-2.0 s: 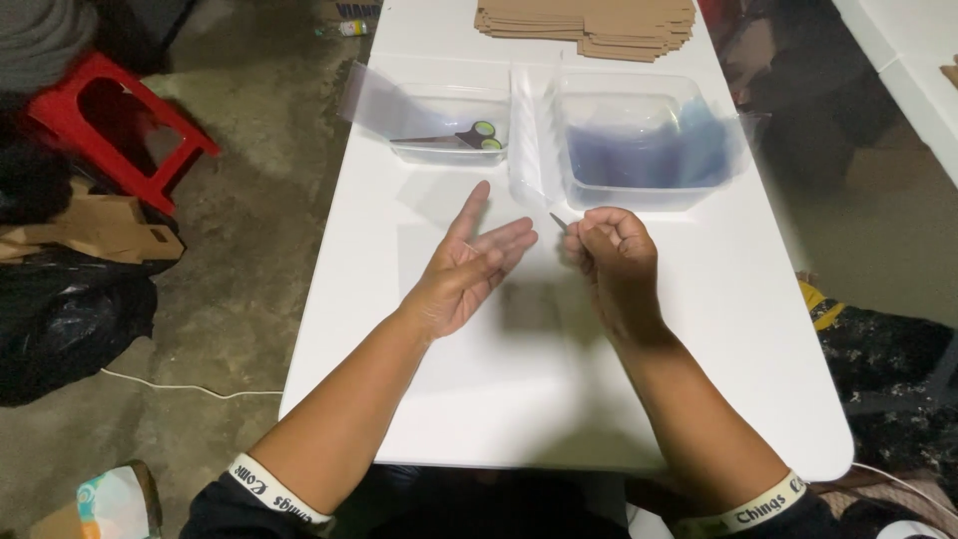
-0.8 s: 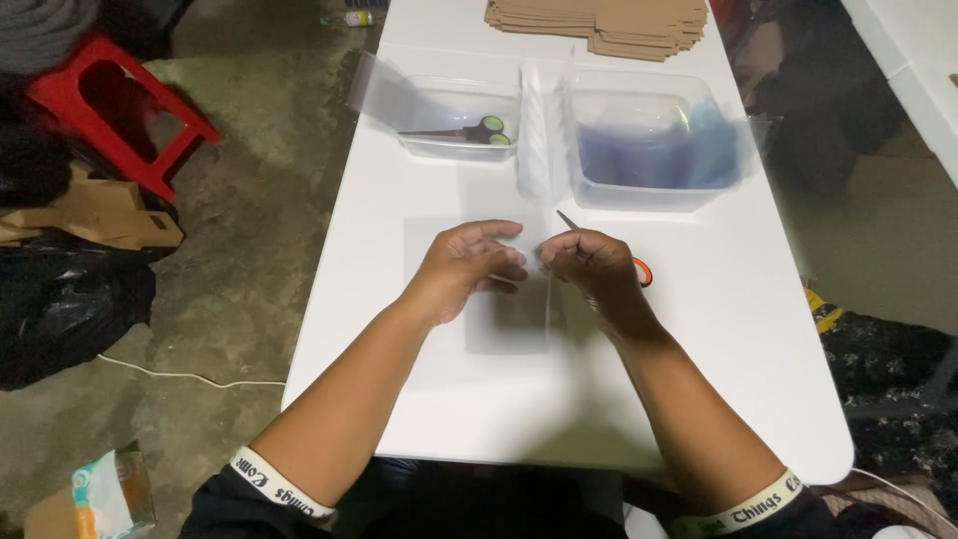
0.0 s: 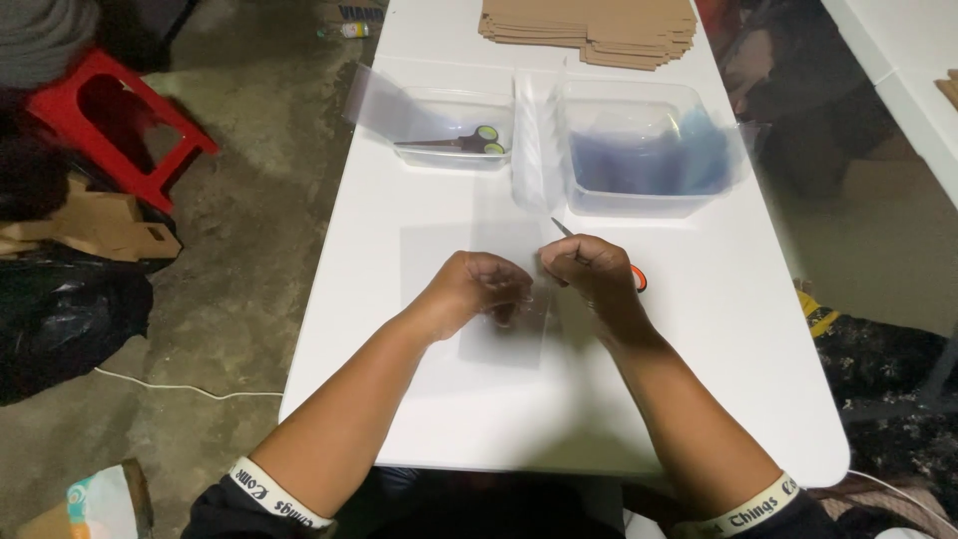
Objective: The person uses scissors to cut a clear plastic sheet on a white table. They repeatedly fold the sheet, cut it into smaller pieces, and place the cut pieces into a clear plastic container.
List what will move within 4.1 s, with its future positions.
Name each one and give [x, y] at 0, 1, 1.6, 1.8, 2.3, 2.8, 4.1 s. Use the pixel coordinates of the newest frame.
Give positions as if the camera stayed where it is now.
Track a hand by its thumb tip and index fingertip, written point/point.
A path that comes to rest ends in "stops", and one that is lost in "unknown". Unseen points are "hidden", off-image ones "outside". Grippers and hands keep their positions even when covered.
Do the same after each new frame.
black and orange scissors: [594, 258] [594, 258] [586, 267] [587, 268] [586, 265] [578, 278] [578, 278]
clear plastic sheet piece: [504, 277] [496, 264] [383, 187] [371, 181] [370, 181] [488, 233] [479, 299]
left hand: [524, 291]/[530, 281] [511, 274]/[517, 266] [403, 188]/[397, 167] [392, 185]/[386, 170] [398, 187]/[395, 174] [504, 255]/[498, 227] [481, 260]/[475, 233]
right hand: [549, 266]/[542, 262] [633, 214]/[633, 212] [594, 268]/[595, 253] [594, 284]/[598, 272] [590, 273]/[593, 263] [542, 275]/[537, 269] [486, 375]/[470, 368]

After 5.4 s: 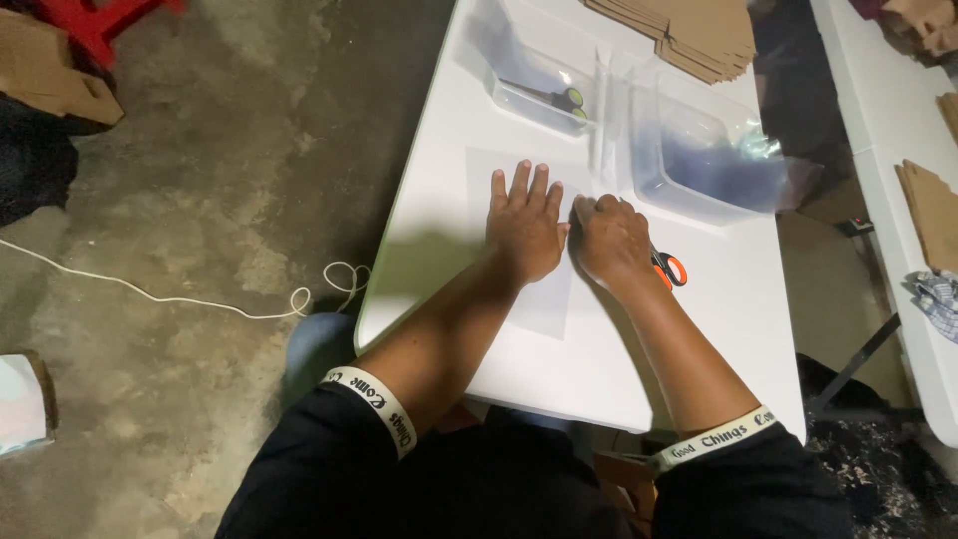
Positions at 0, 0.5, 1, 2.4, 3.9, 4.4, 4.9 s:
clear plastic sheet piece: [539, 255] [536, 258] [536, 255] [537, 257] [528, 260] [527, 264] [520, 259]
left hand: [566, 222]/[557, 187] [566, 219]/[555, 184] [566, 221]/[555, 180] [564, 218]/[555, 183] [534, 185]/[531, 171] stops
right hand: [593, 228]/[578, 202] [599, 231]/[583, 195] [588, 279]/[567, 266] [589, 247]/[570, 224] [567, 218]/[575, 201] [561, 232]/[571, 211] [559, 235]/[573, 211]

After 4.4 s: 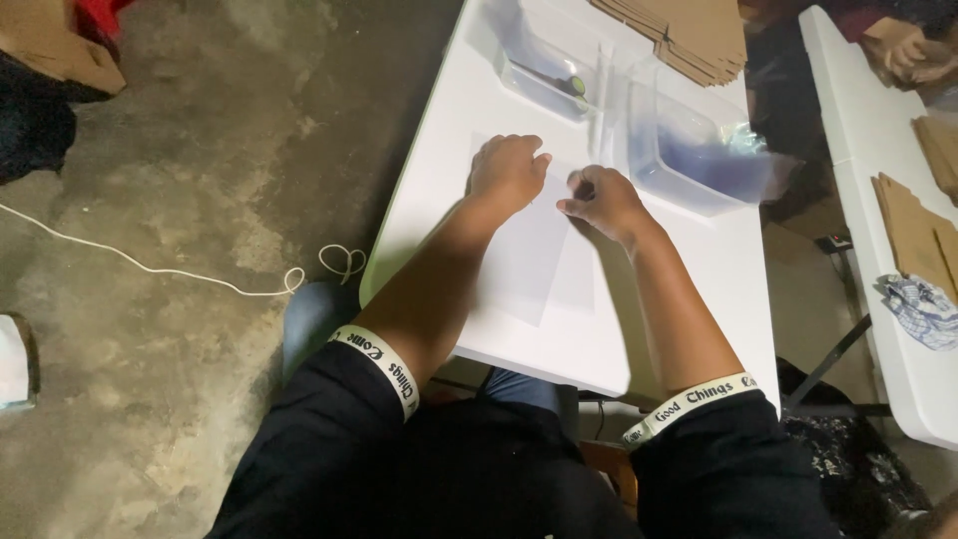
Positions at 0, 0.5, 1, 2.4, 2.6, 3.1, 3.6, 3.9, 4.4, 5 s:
clear plastic sheet piece: [527, 240] [521, 235] [546, 199] [539, 240] stops
left hand: [542, 156]/[535, 146] [541, 156]/[534, 145] [539, 110]/[533, 142] [574, 203]/[572, 175] stops
right hand: [561, 210]/[571, 192] [560, 213]/[573, 192] [643, 149]/[655, 149] [595, 205]/[583, 183] [599, 205]/[580, 182] [604, 204]/[584, 190] [599, 237]/[570, 224] [594, 258]/[568, 242] [584, 299]/[566, 280] [617, 292]/[596, 296]

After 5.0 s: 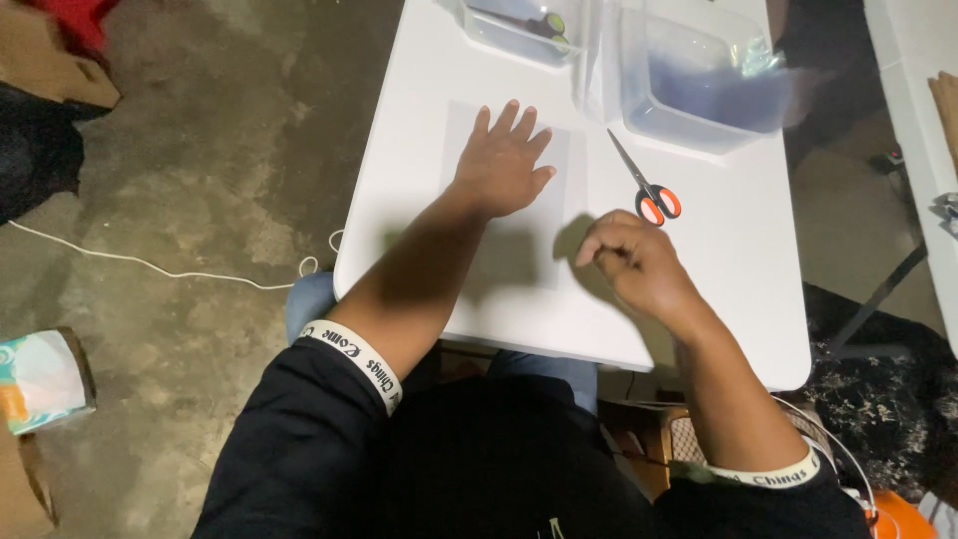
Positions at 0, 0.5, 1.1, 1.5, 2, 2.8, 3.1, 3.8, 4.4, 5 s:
black and orange scissors: [645, 186] [645, 186] [645, 186] [645, 186] [645, 186] [645, 186] [645, 186] [640, 184] [622, 183] [597, 152]
clear plastic sheet piece: [525, 210] [523, 207] [526, 212] [522, 210] [519, 207] [559, 158] [533, 113] [453, 45] [438, 39] [439, 36]
left hand: [552, 167]/[547, 131] [551, 159]/[540, 127] [557, 166]/[545, 133] [551, 167]/[541, 131] [552, 163]/[541, 128] [590, 162]/[547, 107] [560, 143]/[556, 135] [475, 59]/[467, 47] [448, 44]/[448, 40] [450, 43]/[449, 39]
right hand: [607, 257]/[582, 265] [587, 162]/[588, 137] [586, 162]/[590, 140] [592, 159]/[601, 136] [588, 153]/[589, 146] [612, 136]/[606, 121] [632, 154]/[633, 119] [642, 222]/[642, 194] [640, 213]/[618, 190] [617, 189]/[571, 168]

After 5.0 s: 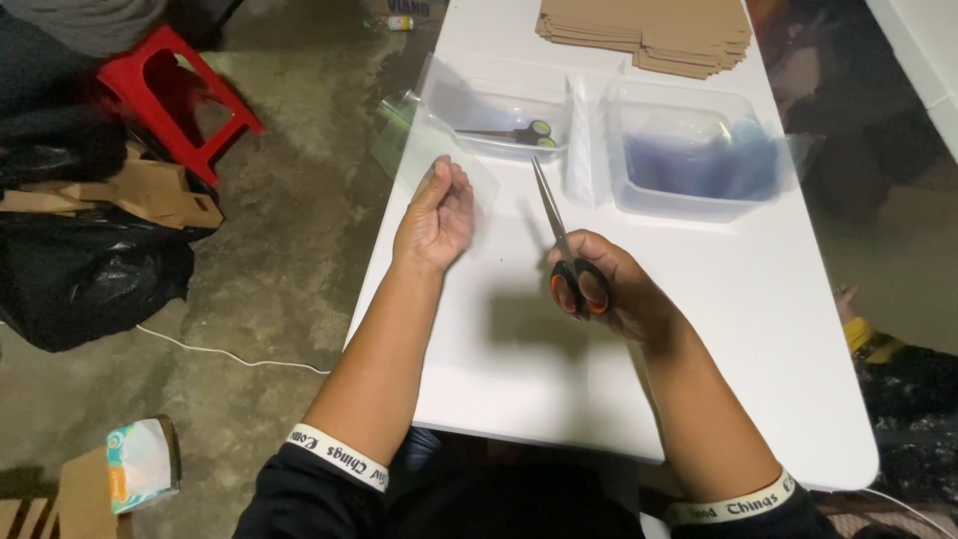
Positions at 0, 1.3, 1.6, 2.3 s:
clear plastic sheet piece: [436, 160] [446, 169] [456, 173] [468, 179]
left hand: [443, 165]/[446, 161] [465, 173]/[465, 164] [477, 178]/[474, 164] [485, 183]/[481, 160]
right hand: [585, 281]/[552, 260] [605, 258]/[542, 258] [604, 263]/[538, 262] [603, 254]/[538, 257]

